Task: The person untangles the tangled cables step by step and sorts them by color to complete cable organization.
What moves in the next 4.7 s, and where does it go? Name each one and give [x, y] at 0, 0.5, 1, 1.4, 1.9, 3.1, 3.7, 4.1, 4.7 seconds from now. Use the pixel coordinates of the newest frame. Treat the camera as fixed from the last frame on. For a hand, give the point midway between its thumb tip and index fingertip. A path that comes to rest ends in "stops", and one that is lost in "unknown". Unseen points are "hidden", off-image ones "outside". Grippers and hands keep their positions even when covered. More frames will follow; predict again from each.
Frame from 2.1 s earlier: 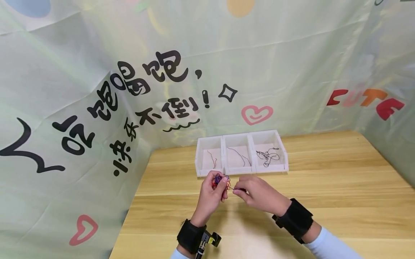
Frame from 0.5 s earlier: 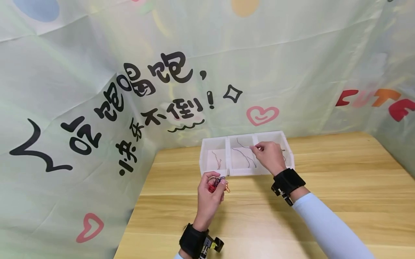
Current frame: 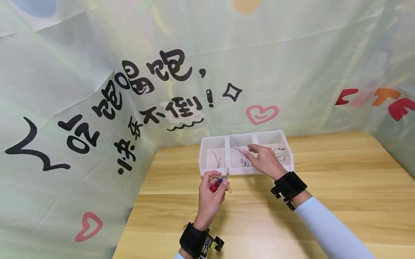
tangled bundle of red and colored cables: [219, 185] [219, 185] [222, 186] [221, 188] [225, 191] [224, 190] [226, 189] [229, 190] [233, 189]
left hand: [228, 178] [230, 179] [232, 180] [234, 184] [236, 187] [235, 186] [236, 186] [232, 183] [233, 183]
right hand: [249, 149] [246, 155] [235, 173] [228, 185] unknown

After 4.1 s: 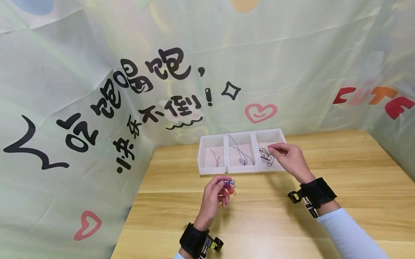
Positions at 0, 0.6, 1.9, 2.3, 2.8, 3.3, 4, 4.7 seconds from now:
thin blue cable: [229, 183] [232, 182] [241, 170] [242, 163] [244, 151] [243, 162] stops
right hand: [272, 149] [244, 172] [251, 170] [251, 165] [254, 151] [250, 145] [246, 156] [237, 183]

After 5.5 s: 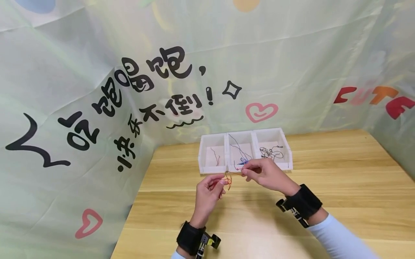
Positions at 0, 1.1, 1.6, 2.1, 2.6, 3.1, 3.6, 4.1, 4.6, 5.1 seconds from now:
tangled bundle of red and colored cables: [226, 181] [218, 186] [218, 185] [218, 186] [217, 183] [207, 177] [213, 177] [218, 156] [216, 153] [217, 160]
thin red cable: [239, 170] [231, 153] [217, 148] [216, 161] stops
left hand: [228, 180] [229, 182] [229, 184] [229, 182] [226, 177] [214, 170] [219, 172] [219, 177] [219, 181] [219, 181]
right hand: [247, 175] [231, 156] [223, 148] [221, 149] [218, 154] [210, 181] [217, 181] [221, 156] [218, 152] [218, 155]

